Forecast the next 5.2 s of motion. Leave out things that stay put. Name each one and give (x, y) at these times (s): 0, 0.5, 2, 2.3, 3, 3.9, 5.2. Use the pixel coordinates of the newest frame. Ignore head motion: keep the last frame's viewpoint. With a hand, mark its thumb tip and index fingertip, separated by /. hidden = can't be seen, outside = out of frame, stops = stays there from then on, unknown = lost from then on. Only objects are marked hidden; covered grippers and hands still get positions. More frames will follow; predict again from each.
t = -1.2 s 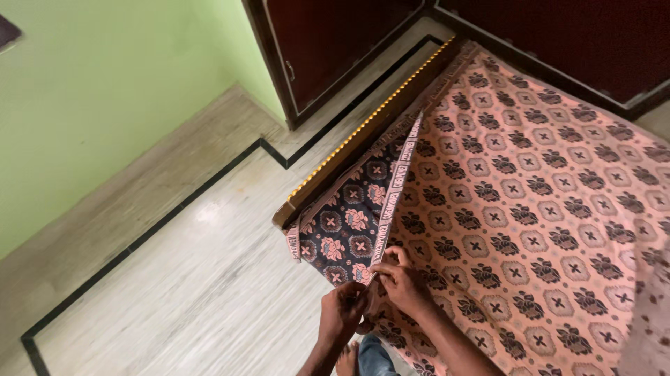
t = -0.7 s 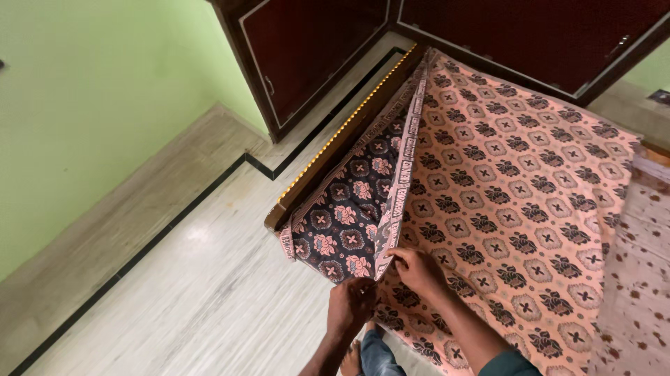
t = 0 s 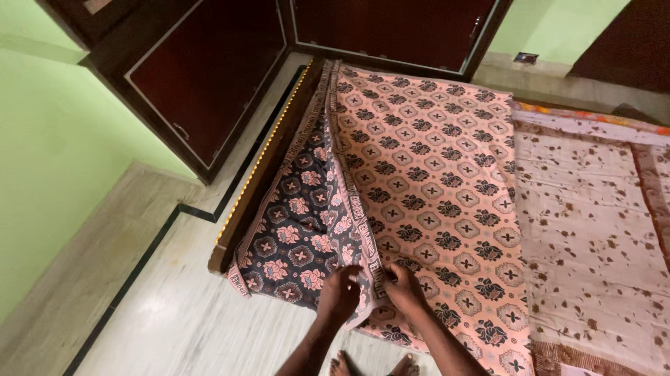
pink and dark floral patterned blanket: (382, 207) (390, 220) (408, 280) (409, 295) (473, 337) outside outside
left hand: (352, 282)/(364, 266) (383, 275)/(395, 273) outside outside outside outside outside
right hand: (382, 279)/(382, 279) (409, 292)/(403, 281) outside outside outside outside outside

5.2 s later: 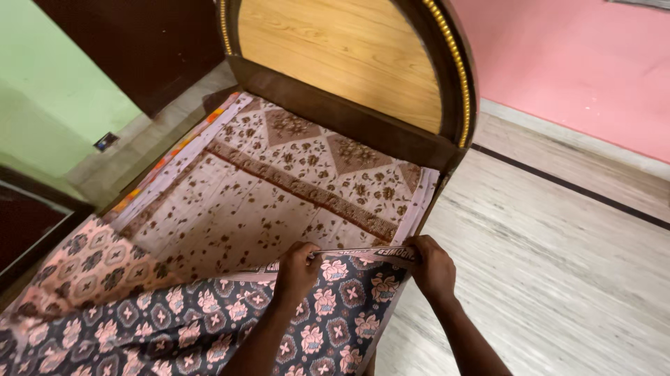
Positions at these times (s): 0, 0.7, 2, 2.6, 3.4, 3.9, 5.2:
pink and dark floral patterned blanket: (194, 319) (231, 256) (326, 184) (340, 157) (344, 128) (345, 134) (365, 138)
left hand: (320, 256)/(319, 250) (339, 207)/(340, 204) (401, 144)/(398, 141) (409, 122)/(407, 118) (413, 100)/(412, 95) (411, 111)/(409, 109) (444, 128)/(445, 125)
right hand: (401, 254)/(408, 244) (420, 206)/(421, 201) (475, 139)/(474, 138) (478, 119)/(477, 118) (473, 105)/(473, 104) (466, 119)/(465, 118) (483, 129)/(479, 124)

